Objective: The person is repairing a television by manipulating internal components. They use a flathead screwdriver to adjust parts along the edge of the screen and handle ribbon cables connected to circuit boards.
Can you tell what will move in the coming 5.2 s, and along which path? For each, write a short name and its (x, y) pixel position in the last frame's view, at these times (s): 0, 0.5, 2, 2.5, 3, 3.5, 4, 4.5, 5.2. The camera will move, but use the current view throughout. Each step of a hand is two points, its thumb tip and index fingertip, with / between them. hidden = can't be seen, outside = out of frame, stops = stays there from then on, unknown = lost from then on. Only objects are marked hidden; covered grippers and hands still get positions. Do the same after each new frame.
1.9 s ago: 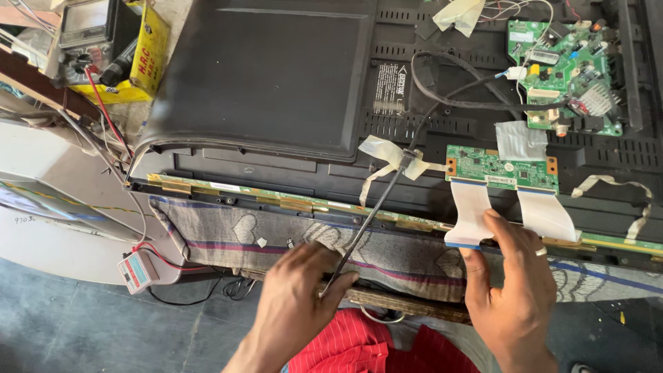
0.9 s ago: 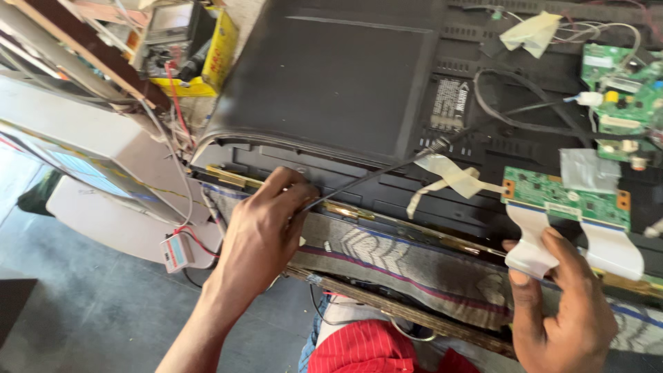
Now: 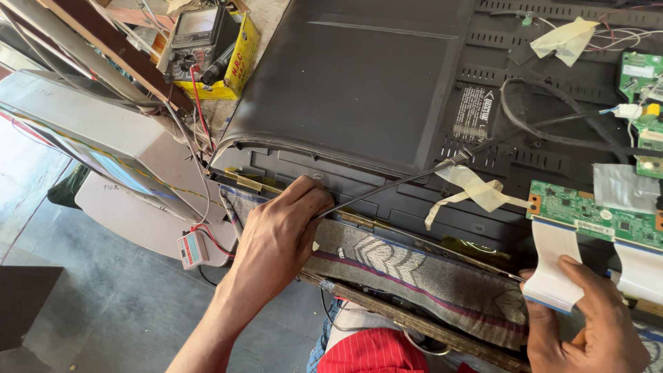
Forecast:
black power cord: (388, 185) (394, 185) (331, 262) stops
long narrow circuit board strip: (357, 220) (359, 221) (370, 221) (371, 222) (372, 222) (375, 224) (363, 216) stops
left hand: (320, 220)/(330, 204) (319, 222)/(329, 204) (239, 187)/(243, 177) (238, 186)/(243, 174) (237, 188)/(245, 175) (235, 191)/(246, 177) (234, 198)/(247, 180) (273, 204)/(279, 182) (325, 232)/(336, 211)

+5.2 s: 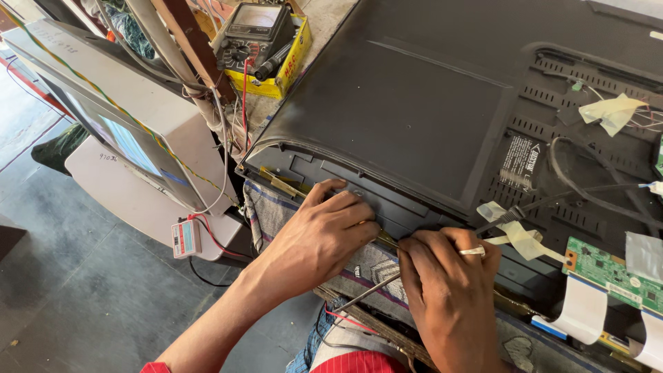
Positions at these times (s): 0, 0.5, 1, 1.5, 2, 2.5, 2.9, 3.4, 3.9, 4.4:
left hand: (358, 250)/(374, 232) (356, 253)/(375, 233) (355, 254)/(374, 234) (357, 240)/(367, 222) (389, 231)/(373, 225) (387, 234)/(376, 229) (386, 231)/(384, 228) (389, 234)/(387, 230) stops

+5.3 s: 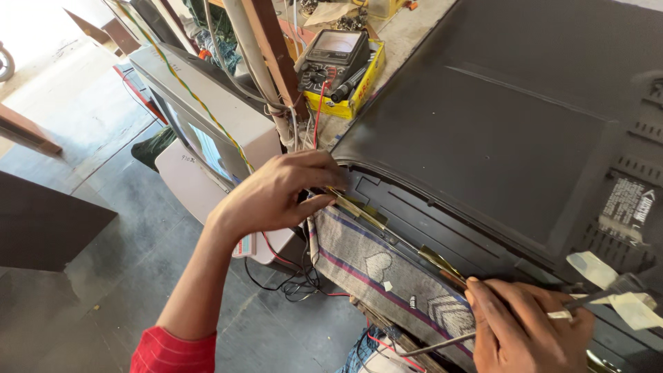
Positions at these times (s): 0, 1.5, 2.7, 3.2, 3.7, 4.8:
left hand: (336, 199)/(343, 188) (325, 205)/(335, 195) (325, 205)/(334, 195) (326, 204)/(334, 196) (325, 202)/(334, 194) (329, 197)/(335, 189)
right hand: (476, 305)/(476, 288) (352, 200)/(356, 187) (351, 200)/(368, 188) (351, 200)/(370, 188) (348, 198)/(375, 183) (362, 190)/(392, 174)

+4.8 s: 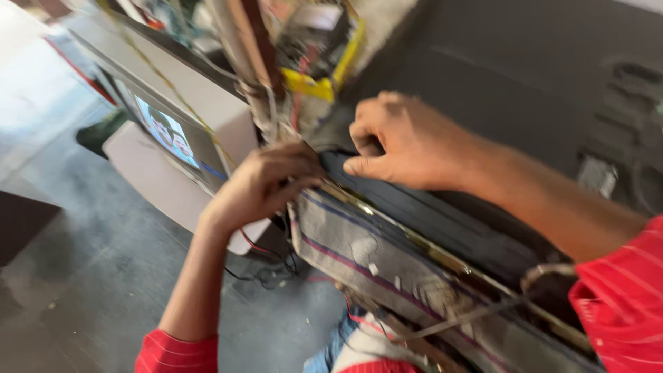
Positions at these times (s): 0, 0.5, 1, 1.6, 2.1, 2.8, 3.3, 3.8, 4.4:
long narrow circuit board strip: (440, 254) (419, 241) (429, 238) (429, 238) (429, 238) (440, 250) (436, 261) (429, 270) (428, 272)
flat metal screwdriver-like tool: hidden hidden hidden hidden hidden hidden (661, 304) (548, 236) (510, 249)
right hand: (350, 174)/(381, 158) outside outside outside outside outside (656, 333)/(606, 286) (513, 248)/(494, 239) (491, 263)/(473, 250)

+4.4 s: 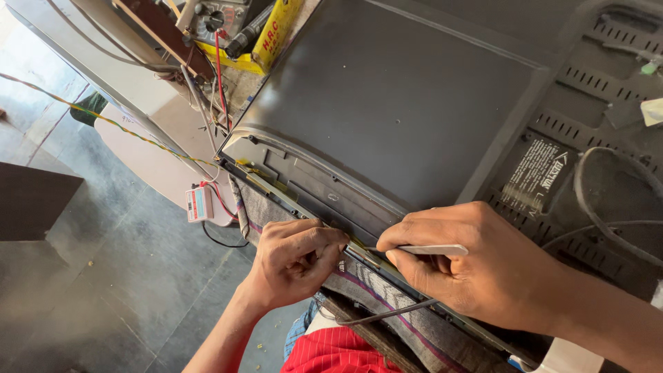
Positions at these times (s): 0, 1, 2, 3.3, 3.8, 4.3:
flat metal screwdriver-like tool: (420, 250) (403, 230) (381, 222) (363, 209) (368, 204) (358, 211)
left hand: (336, 243)/(344, 236) (336, 246)/(344, 238) (340, 249)/(347, 235) (346, 254)/(348, 238) (344, 254)/(346, 244) (340, 257)/(342, 247)
right hand: (395, 264)/(383, 249) (385, 248)/(390, 255) (373, 245)/(386, 239) (350, 236)/(364, 225) (348, 222)/(373, 235) (341, 224)/(366, 235)

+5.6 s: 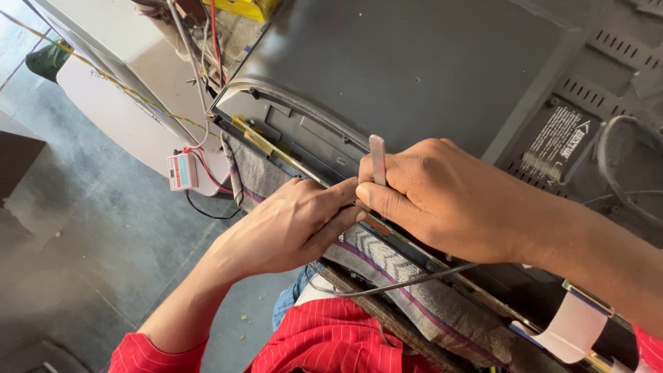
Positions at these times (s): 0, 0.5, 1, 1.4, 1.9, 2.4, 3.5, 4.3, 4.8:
long narrow circuit board strip: (374, 221) (376, 225) (373, 225) (374, 228) (371, 229) (339, 204) (335, 198) stops
flat metal screwdriver-like tool: (378, 166) (380, 180) (378, 186) (389, 184) (388, 184) (364, 187) (363, 191) (372, 181) (364, 190)
left hand: (359, 218)/(359, 197) (358, 224)/(370, 199) (356, 223)/(369, 202) (357, 223)/(353, 215) (353, 224)/(355, 214) (349, 220)/(352, 213) (346, 223)/(353, 213) (349, 222)/(346, 219) (346, 224)/(347, 218)
right hand: (363, 194)/(391, 208) (365, 210)/(387, 205) (363, 212)/(386, 205) (364, 211)/(387, 211) (366, 210)/(387, 209) (356, 206)/(396, 212) (358, 212)/(383, 213) (358, 200)/(388, 210) (357, 212)/(385, 220)

